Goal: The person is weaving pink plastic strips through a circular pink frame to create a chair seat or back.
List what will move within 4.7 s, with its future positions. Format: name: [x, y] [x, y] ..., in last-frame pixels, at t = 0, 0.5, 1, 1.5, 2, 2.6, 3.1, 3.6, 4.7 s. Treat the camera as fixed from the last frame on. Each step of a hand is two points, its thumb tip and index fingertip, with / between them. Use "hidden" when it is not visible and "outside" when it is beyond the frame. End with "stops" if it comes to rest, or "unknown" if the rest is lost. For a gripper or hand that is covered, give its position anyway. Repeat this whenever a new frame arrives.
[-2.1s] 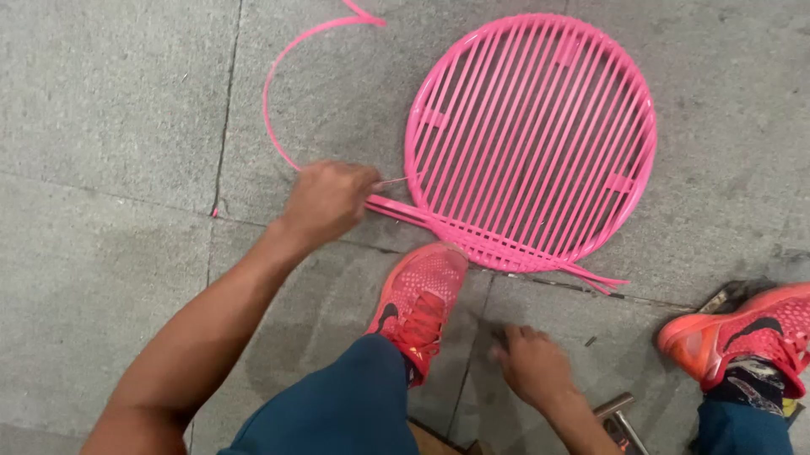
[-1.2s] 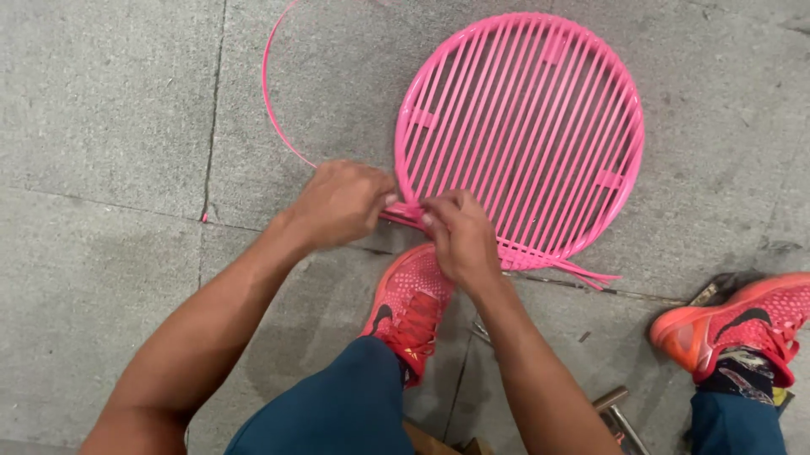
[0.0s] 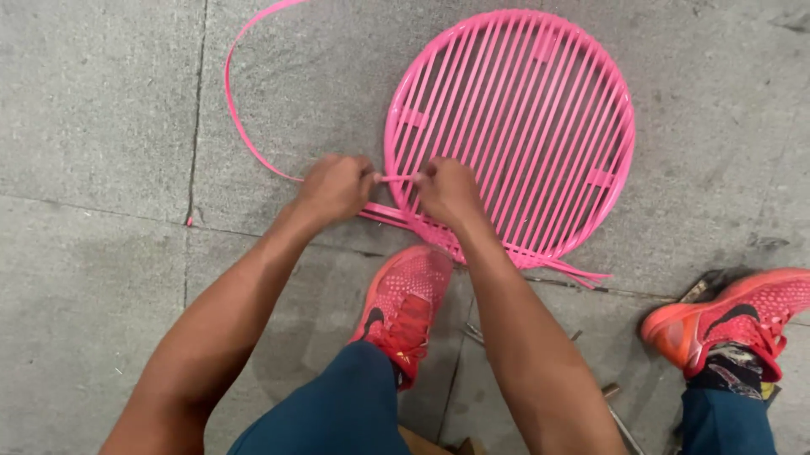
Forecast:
long pink plastic strip: [235, 116] [245, 124] [267, 126] [288, 131] [377, 159] [390, 157] [394, 165] [372, 164] [390, 181]
left hand: [377, 176]/[366, 176] [366, 170]/[366, 164] [368, 168]/[370, 166] [389, 169]/[379, 169] [360, 162]/[366, 156] [367, 161]/[372, 151] [374, 162]/[374, 161] [354, 162]/[354, 157] [365, 178]/[371, 171]
right hand: [413, 173]/[423, 175] [446, 169]/[462, 178] [475, 173]/[481, 183] [506, 180]/[517, 186] [520, 188]/[531, 191] [543, 198]/[556, 204] [553, 209]/[561, 221] [553, 215]/[569, 218] [588, 257]/[584, 252]

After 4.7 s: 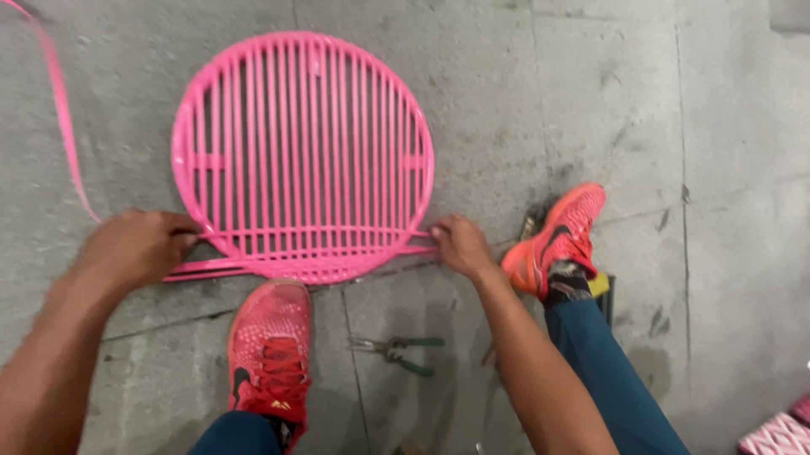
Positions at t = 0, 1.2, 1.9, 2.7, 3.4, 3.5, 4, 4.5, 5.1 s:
long pink plastic strip: [221, 234] [217, 237] [234, 235] [112, 208] [136, 243] [142, 256] [134, 255] [147, 246] [155, 256]
left hand: [190, 240]/[197, 231] [187, 247]/[193, 236] [203, 234]/[199, 227] [196, 248]/[202, 247] [239, 254]/[230, 245] [252, 253]/[252, 234] [251, 247]/[276, 233] [255, 244]/[281, 235] [285, 257]/[294, 251]
right hand: [437, 231]/[434, 228] [442, 236]/[445, 234] [338, 234]/[327, 225] [269, 253]/[246, 244] [271, 265]/[257, 242] [283, 267]/[260, 243] [333, 230]/[304, 219] [334, 234]/[306, 231] [341, 254]/[313, 248]

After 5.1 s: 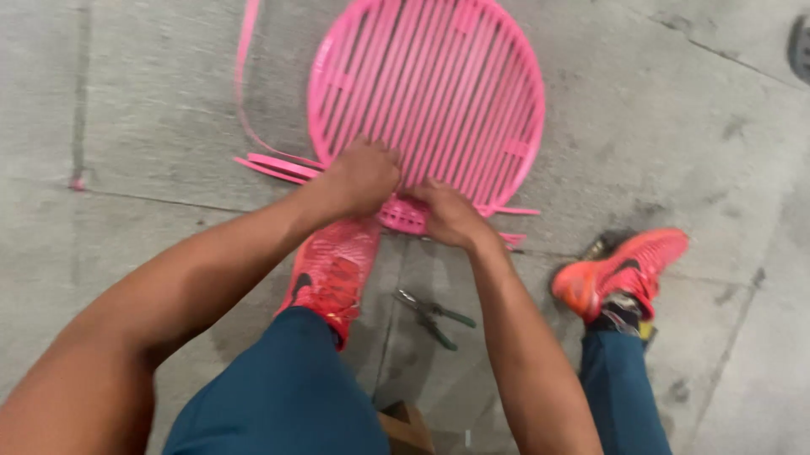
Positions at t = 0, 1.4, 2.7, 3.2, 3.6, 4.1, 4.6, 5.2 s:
long pink plastic strip: [272, 150] [278, 142] [280, 141] [270, 129] [245, 108] [232, 96] [250, 100] [126, 14]
green-handled cutting pliers: [429, 312] [429, 312] [429, 312] [429, 312] [429, 312] [429, 312] [429, 296] [332, 233]
left hand: [382, 195]/[389, 193] [428, 217]/[442, 196] [447, 214]/[474, 203] [438, 213]/[464, 202] [346, 141]/[357, 143] [335, 139]/[351, 147] [328, 155]/[345, 154] [179, 103]/[191, 116]
right hand: [429, 213]/[404, 197] [458, 230]/[461, 205] [478, 225]/[483, 209] [489, 208]/[480, 188] [414, 188]/[388, 160] [408, 176]/[386, 162] [430, 315]/[441, 285] [320, 234]/[319, 244]

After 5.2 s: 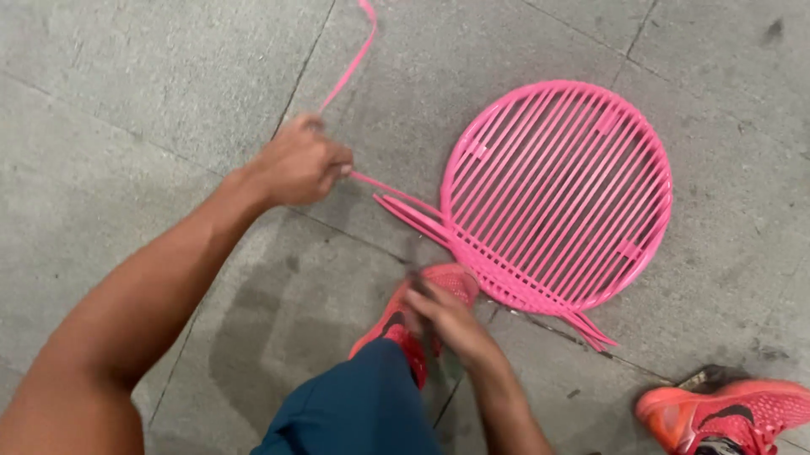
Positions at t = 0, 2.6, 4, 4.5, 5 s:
long pink plastic strip: [332, 99] [280, 38] [207, 181] [211, 165] [216, 161]
green-handled cutting pliers: [421, 297] [478, 425] stops
left hand: [342, 165]/[345, 175] [195, 48]/outside [414, 216]/[402, 215] [412, 220]/[408, 217] [386, 208]/[383, 202]
right hand: [411, 295]/[405, 303] [712, 437]/[704, 421] [463, 219]/[453, 215] [451, 223]/[456, 228] [474, 232]/[482, 243]

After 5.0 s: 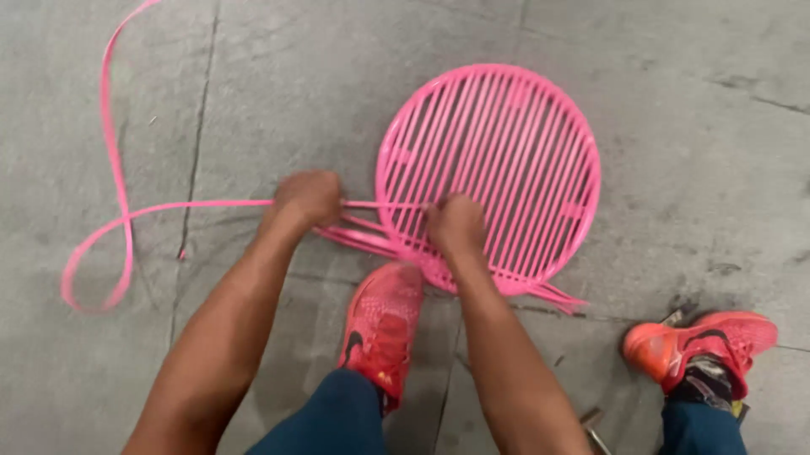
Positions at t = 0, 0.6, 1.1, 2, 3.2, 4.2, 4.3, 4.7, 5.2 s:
long pink plastic strip: [171, 206] [210, 182] [230, 181] [232, 211] [219, 192] [336, 218] [254, 203] [314, 221] [316, 208]
left hand: [344, 210]/[340, 205] [332, 202]/[328, 199] [331, 198]/[327, 197] [330, 200]/[321, 193] [327, 192]/[319, 186] [316, 217]/[314, 206] [348, 219]/[349, 199] [489, 305]/[512, 257] [484, 290]/[504, 263]
right hand: [428, 210]/[438, 218] [458, 210]/[468, 218] [480, 215]/[491, 222] [514, 226]/[526, 230] [521, 225]/[535, 230] [628, 290]/[623, 277] [609, 289]/[596, 271] [543, 282]/[529, 261] [544, 287]/[524, 271]

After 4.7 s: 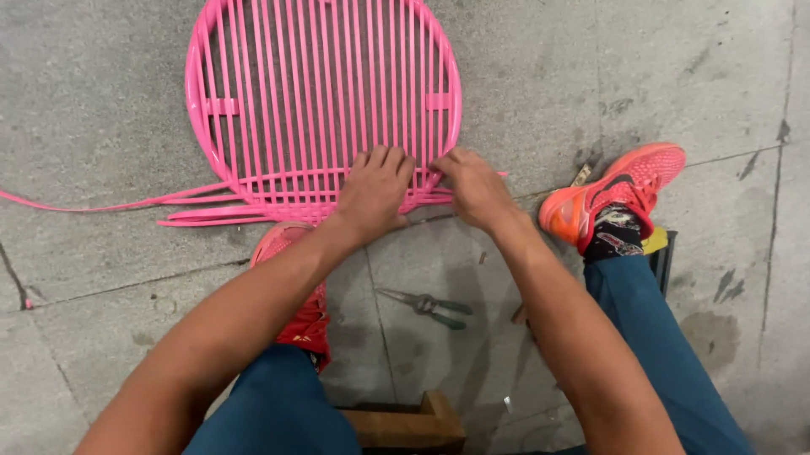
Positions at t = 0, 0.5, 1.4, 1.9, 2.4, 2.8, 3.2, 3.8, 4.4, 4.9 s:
long pink plastic strip: [165, 198] [163, 183] [163, 176] [149, 177] [150, 182] [144, 185] [146, 181] [141, 168] [129, 172] [124, 166]
left hand: [405, 222]/[410, 164] [399, 209]/[407, 174] [398, 205]/[405, 178] [398, 208]/[406, 178] [400, 209]/[406, 183] [390, 207]/[397, 181] [303, 180]/[316, 165] [302, 187]/[316, 181] [281, 193]/[303, 183] [240, 188]/[254, 185]
right hand: [453, 180]/[434, 163] [455, 185]/[430, 175] [491, 162]/[464, 141] [446, 197]/[414, 176] [414, 207]/[411, 182] [410, 211]/[408, 182] [364, 234]/[353, 178] [360, 228]/[351, 181] [316, 214]/[298, 175] [297, 208]/[273, 181]

